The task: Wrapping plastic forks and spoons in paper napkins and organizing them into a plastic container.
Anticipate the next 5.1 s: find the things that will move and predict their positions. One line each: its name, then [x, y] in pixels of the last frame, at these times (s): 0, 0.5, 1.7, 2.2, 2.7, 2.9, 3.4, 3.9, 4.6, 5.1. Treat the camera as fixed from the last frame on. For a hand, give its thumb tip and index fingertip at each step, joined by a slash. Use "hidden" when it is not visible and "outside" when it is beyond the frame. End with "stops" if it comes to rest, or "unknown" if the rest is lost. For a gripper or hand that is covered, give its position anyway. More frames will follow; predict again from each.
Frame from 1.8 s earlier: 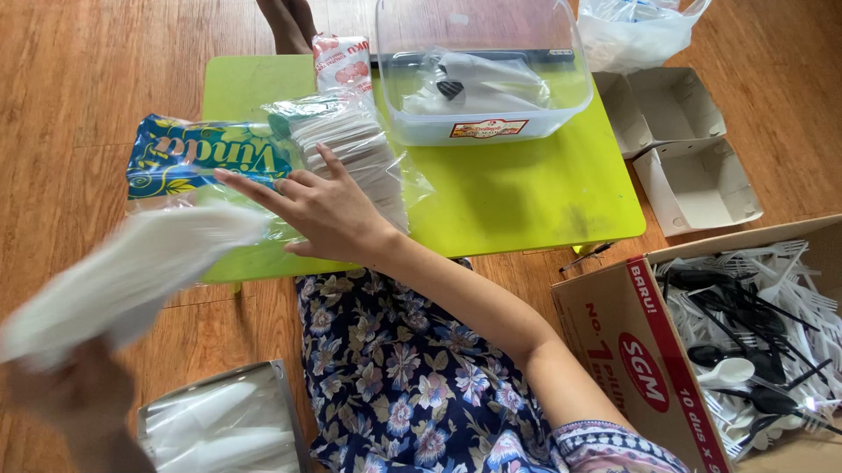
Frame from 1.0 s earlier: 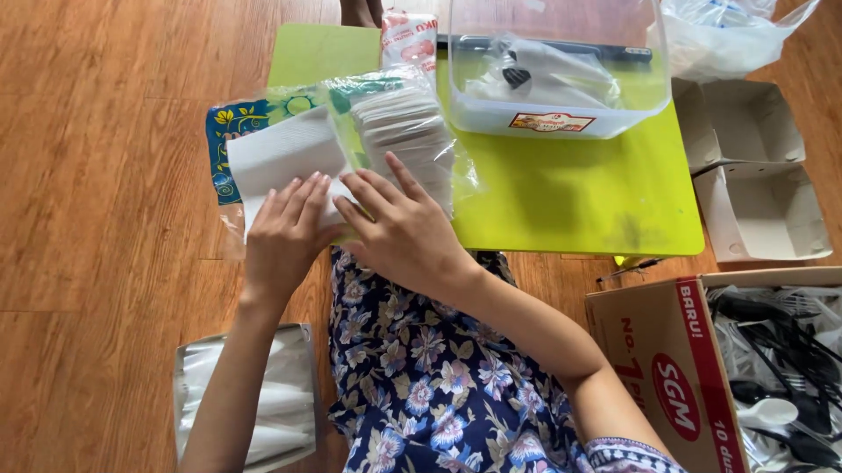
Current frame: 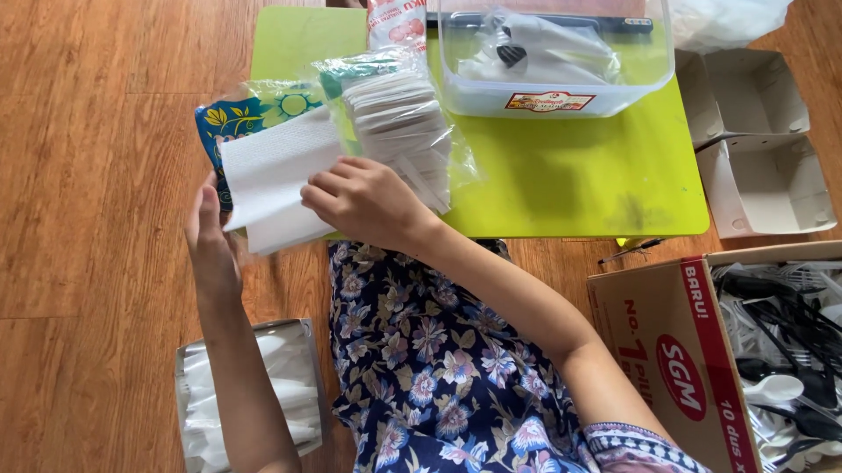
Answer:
stack of white paper napkins: [280, 181] [296, 191] [296, 191] [296, 191] [296, 191] [296, 191] hidden hidden hidden hidden
single white paper napkin: [283, 168] [343, 158] [548, 169] [529, 167] stops
left hand: [216, 188]/[228, 164] [179, 205]/[158, 187] [522, 255]/[528, 216] [524, 252]/[531, 218] [518, 258]/[537, 219] [598, 299]/[634, 272] [763, 316]/[792, 312] [712, 281]/[721, 275] [755, 277]/[757, 275] [797, 281]/[794, 275]
right hand: [308, 198]/[311, 198] [440, 148]/[434, 132] [537, 230]/[537, 218] [652, 209]/[656, 200] outside outside [806, 322]/[815, 318] [743, 344]/[747, 351] outside outside

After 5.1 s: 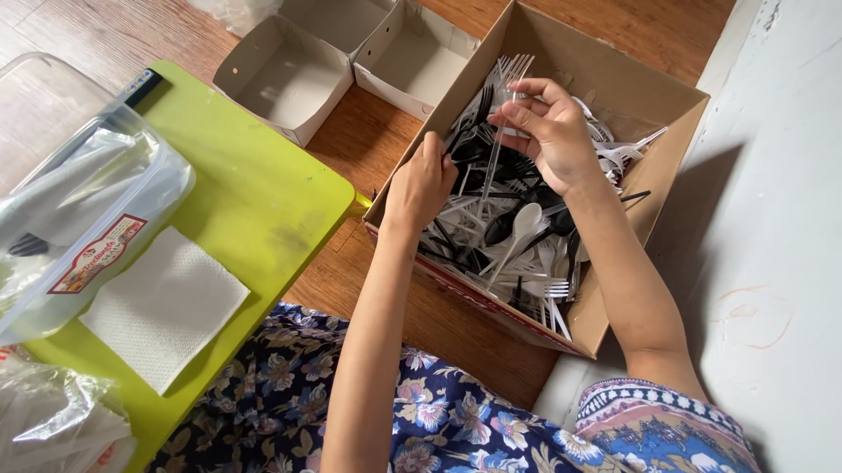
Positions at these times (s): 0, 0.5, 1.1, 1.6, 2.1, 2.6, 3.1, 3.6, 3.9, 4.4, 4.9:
black plastic spoon and fork pair: hidden hidden hidden hidden [512, 165] [494, 149] [484, 137] [480, 140] [474, 126] [459, 158] [454, 162]
left hand: [446, 159]/[439, 158] [453, 178]/[449, 158] [451, 190]/[447, 168] [449, 190]/[447, 169] [451, 197]/[445, 177] [473, 185]/[461, 159] [458, 170]/[446, 164] [452, 178]/[447, 163] [460, 174]/[456, 153] [455, 164]/[447, 148] [445, 156]/[440, 158]
right hand: [506, 106]/[513, 90] [511, 156]/[519, 147] [537, 188]/[538, 180] [549, 202]/[559, 192] [554, 159]/[557, 138] [519, 127]/[514, 117] [438, 155]/[442, 152] [465, 145]/[472, 143] [463, 145]/[468, 134] [466, 170]/[454, 152] [466, 172]/[448, 151]

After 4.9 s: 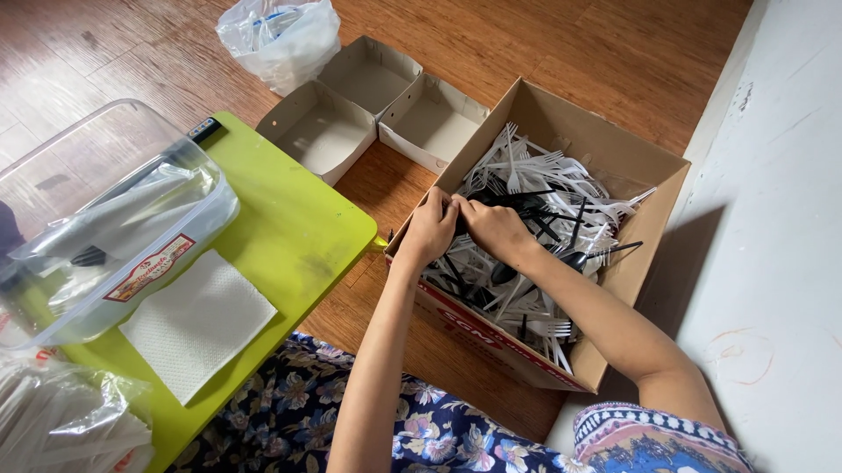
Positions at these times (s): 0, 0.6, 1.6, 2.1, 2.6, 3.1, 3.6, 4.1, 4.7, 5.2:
black plastic spoon and fork pair: [464, 210] [462, 211] [452, 200] [459, 203] [455, 198] [451, 201] [412, 241] [226, 314] [201, 317] [188, 333]
left hand: [458, 203]/[452, 205] [450, 202]/[446, 198] [452, 195]/[449, 188] [461, 195]/[460, 189] [454, 190]/[452, 185] [457, 194]/[454, 184] [427, 250]/[409, 207] [218, 366]/[194, 349] [285, 353]/[243, 333] [312, 353]/[265, 324]
right hand: [474, 220]/[459, 201] [477, 219]/[464, 204] [474, 214]/[462, 200] [477, 210]/[476, 204] [476, 201]/[475, 201] [478, 205]/[476, 205] [437, 229]/[435, 230] [277, 276]/[272, 282] [252, 295]/[247, 291] [236, 311]/[227, 306]

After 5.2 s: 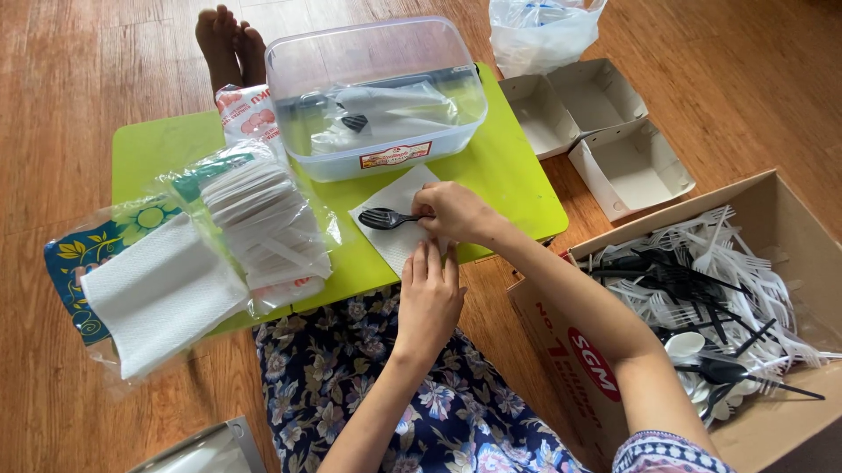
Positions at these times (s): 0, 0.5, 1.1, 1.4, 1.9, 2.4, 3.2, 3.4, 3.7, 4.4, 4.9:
single white paper napkin: [405, 221] [405, 221] [405, 221] [405, 221] [405, 221] [405, 221] [405, 221] [405, 221] [410, 221] [424, 224] [423, 223]
black plastic spoon and fork pair: [392, 218] [387, 216] [391, 216] [391, 217] [390, 221] [391, 221] [391, 221] [392, 222] [392, 222] [425, 221] [423, 221]
left hand: [463, 293]/[451, 247] [464, 294]/[452, 250] [462, 294]/[452, 248] [463, 293]/[452, 250] [463, 294]/[452, 251] [463, 294]/[452, 251] [463, 294]/[452, 251] [464, 294]/[451, 251] [446, 276]/[448, 247] [419, 237]/[418, 210] [407, 225]/[406, 220]
right hand: [422, 224]/[418, 216] [422, 224]/[410, 212] [423, 203]/[419, 202] [434, 227]/[424, 215] [434, 227]/[424, 219] [434, 229]/[422, 220] [434, 229]/[422, 216] [441, 227]/[427, 205] [465, 235]/[446, 231] [444, 272]/[438, 255] [446, 274]/[437, 257]

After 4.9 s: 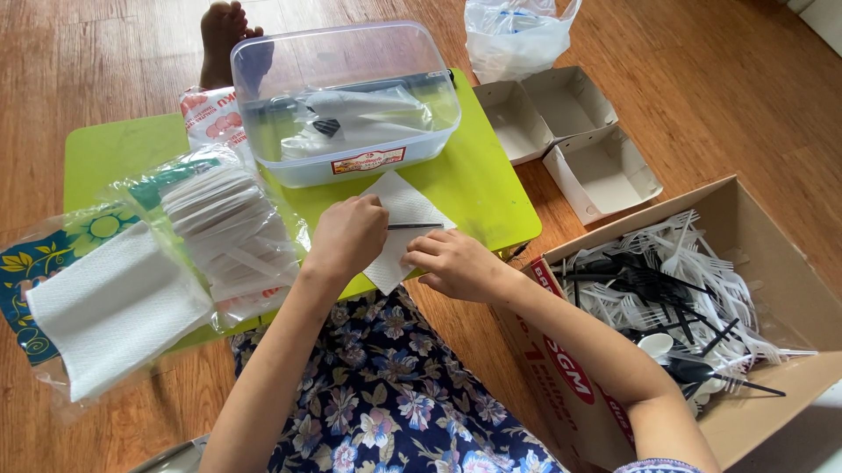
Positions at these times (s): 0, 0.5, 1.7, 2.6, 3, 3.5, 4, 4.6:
left hand: [381, 231]/[380, 225] [372, 224]/[378, 220] [361, 221]/[371, 227] [372, 237]/[370, 231] stops
right hand: [421, 281]/[411, 263] [423, 284]/[410, 263] [408, 279]/[413, 268] [407, 277]/[413, 269] [411, 285]/[412, 281] [401, 278]/[407, 277] [401, 269]/[404, 267] [401, 277]/[404, 274]

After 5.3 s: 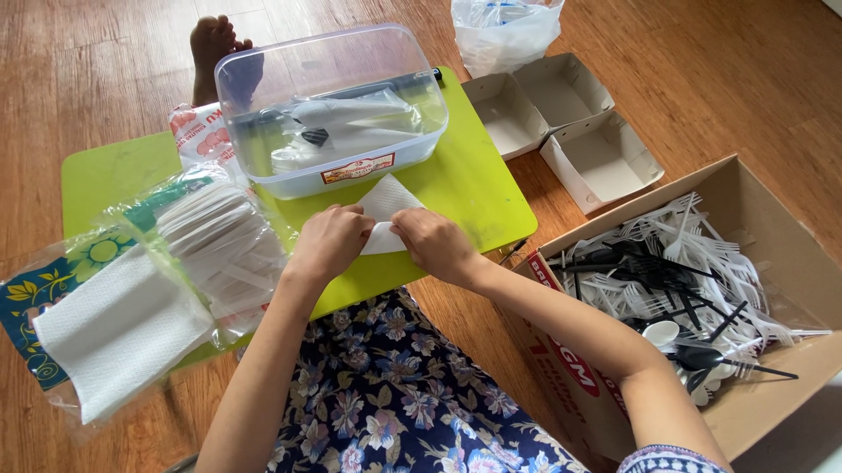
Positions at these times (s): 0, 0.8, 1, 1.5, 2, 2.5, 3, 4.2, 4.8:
single white paper napkin: [385, 221] [382, 219] [382, 218] [381, 218] [383, 216] [388, 216] [389, 218] [401, 250] [396, 248]
left hand: [361, 233]/[363, 241] [355, 237]/[362, 242] [360, 248]/[361, 234] [357, 234]/[358, 207] [361, 232]/[367, 229] [374, 258]/[371, 244] [401, 275]/[380, 236] [381, 295]/[384, 276] [371, 283]/[381, 282]
right hand: [395, 228]/[397, 229] [385, 221]/[385, 218] [385, 220]/[385, 216] [388, 216]/[386, 209] [387, 220]/[383, 218] [413, 243]/[404, 241] [404, 262]/[400, 244] [431, 274]/[420, 275] [432, 264]/[418, 262]

